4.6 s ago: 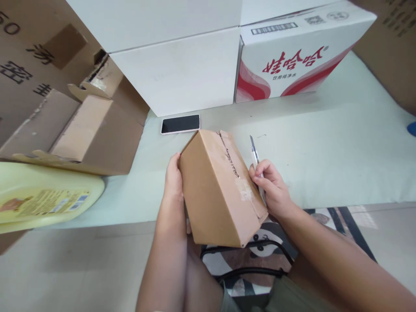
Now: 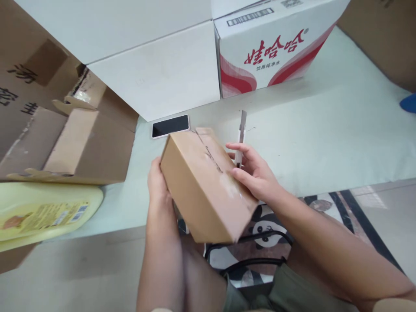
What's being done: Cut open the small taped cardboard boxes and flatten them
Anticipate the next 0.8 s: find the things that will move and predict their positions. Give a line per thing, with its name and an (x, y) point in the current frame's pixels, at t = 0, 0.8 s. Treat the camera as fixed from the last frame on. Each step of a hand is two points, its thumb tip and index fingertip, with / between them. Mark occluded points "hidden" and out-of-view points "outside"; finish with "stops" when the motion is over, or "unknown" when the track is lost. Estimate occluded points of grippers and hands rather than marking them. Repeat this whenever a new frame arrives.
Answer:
small brown cardboard box: (207, 185) (212, 143)
white utility knife: (240, 149) (264, 128)
right hand: (230, 169)/(228, 149) (241, 160)/(250, 128)

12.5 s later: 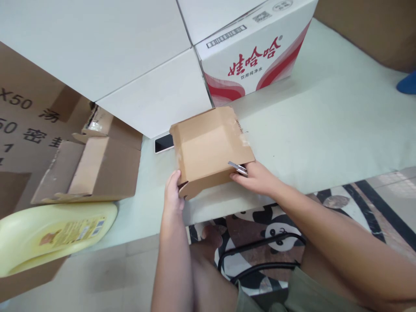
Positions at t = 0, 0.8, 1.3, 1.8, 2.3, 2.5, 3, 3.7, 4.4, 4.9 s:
white utility knife: (241, 169) (241, 169) (241, 169) (241, 169) (241, 169) (241, 169) (241, 167) (248, 159) (291, 147) (268, 152)
left hand: (180, 169)/(183, 173) (180, 169)/(183, 172) (180, 169)/(183, 173) (180, 169)/(182, 173) (180, 169)/(182, 174) (180, 169)/(182, 174) (178, 168)/(177, 175) (173, 171)/(176, 172) (149, 182)/(150, 198) (184, 181)/(178, 162)
right hand: (232, 175)/(236, 175) (232, 175)/(235, 175) (232, 175)/(235, 175) (232, 175)/(235, 175) (231, 175)/(235, 176) (232, 175)/(234, 175) (231, 174)/(233, 170) (234, 164)/(244, 151) (281, 133)/(285, 140) (256, 139)/(258, 148)

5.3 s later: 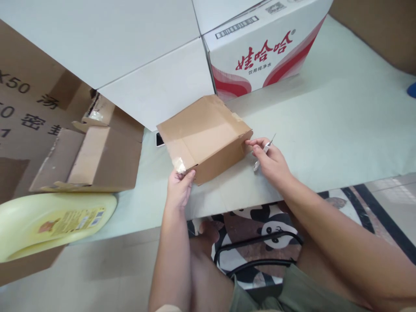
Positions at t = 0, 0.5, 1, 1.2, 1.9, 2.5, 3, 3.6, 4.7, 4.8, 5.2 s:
small brown cardboard box: (205, 140) (153, 129) (212, 156) (216, 168) (202, 139) (207, 154) (206, 156) (206, 151) (207, 166) (200, 155) (205, 160)
white utility knife: (265, 152) (268, 150) (294, 139) (270, 148) (282, 151) (269, 150) (270, 148) (258, 167) (267, 155) (262, 152) (260, 146)
left hand: (197, 170)/(191, 164) (145, 170)/(150, 163) (188, 195)/(182, 174) (150, 189)/(182, 180) (181, 172)/(175, 168) (189, 174)/(187, 171) (152, 167)/(168, 166) (171, 165)/(171, 162) unknown
right hand: (252, 144)/(248, 146) (255, 138)/(254, 146) (279, 131)/(275, 133) (252, 145)/(254, 145) (259, 150)/(263, 138) (252, 148)/(251, 145) (254, 146)/(250, 145) (237, 178)/(233, 153) (247, 152)/(248, 154) (245, 152)/(250, 158) (254, 146)/(255, 138)

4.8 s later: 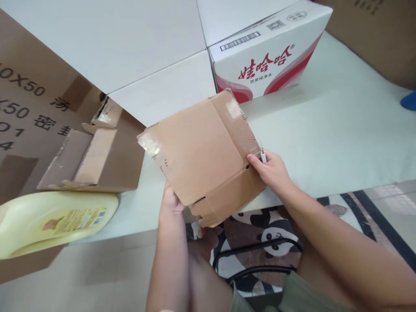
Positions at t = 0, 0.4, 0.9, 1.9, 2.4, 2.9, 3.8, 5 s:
small brown cardboard box: (203, 158) (208, 164) (196, 160) (198, 143) (204, 162) (227, 171) (230, 169) (231, 130)
white utility knife: (263, 157) (260, 151) (257, 160) (250, 156) (306, 154) (261, 189) (252, 180) hidden
left hand: (181, 171)/(184, 171) (188, 173)/(185, 166) (185, 170)/(176, 163) (192, 177)/(197, 167) (180, 170)/(175, 167) (210, 176)/(202, 167) (216, 180)/(210, 168) (211, 168)/(208, 161)
right hand: (247, 156)/(251, 162) (255, 151)/(256, 143) (255, 155)/(249, 149) (255, 155)/(258, 146) (280, 141)/(286, 143) (232, 187)/(228, 185) (236, 182)/(228, 185) (267, 165)/(272, 163)

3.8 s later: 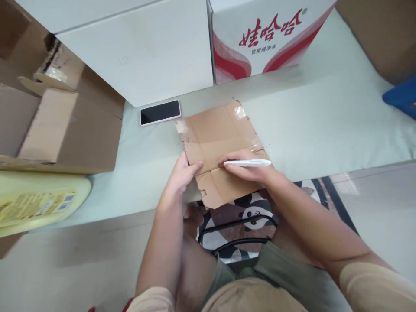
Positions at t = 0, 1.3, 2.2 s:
small brown cardboard box: (221, 152) (225, 107) outside
white utility knife: (246, 163) hidden (223, 174)
left hand: (206, 162)/(199, 150) (201, 149)/(197, 142) (186, 152)/(187, 156)
right hand: (226, 165)/(218, 168) (261, 148)/(265, 147) (276, 90)/(276, 81)

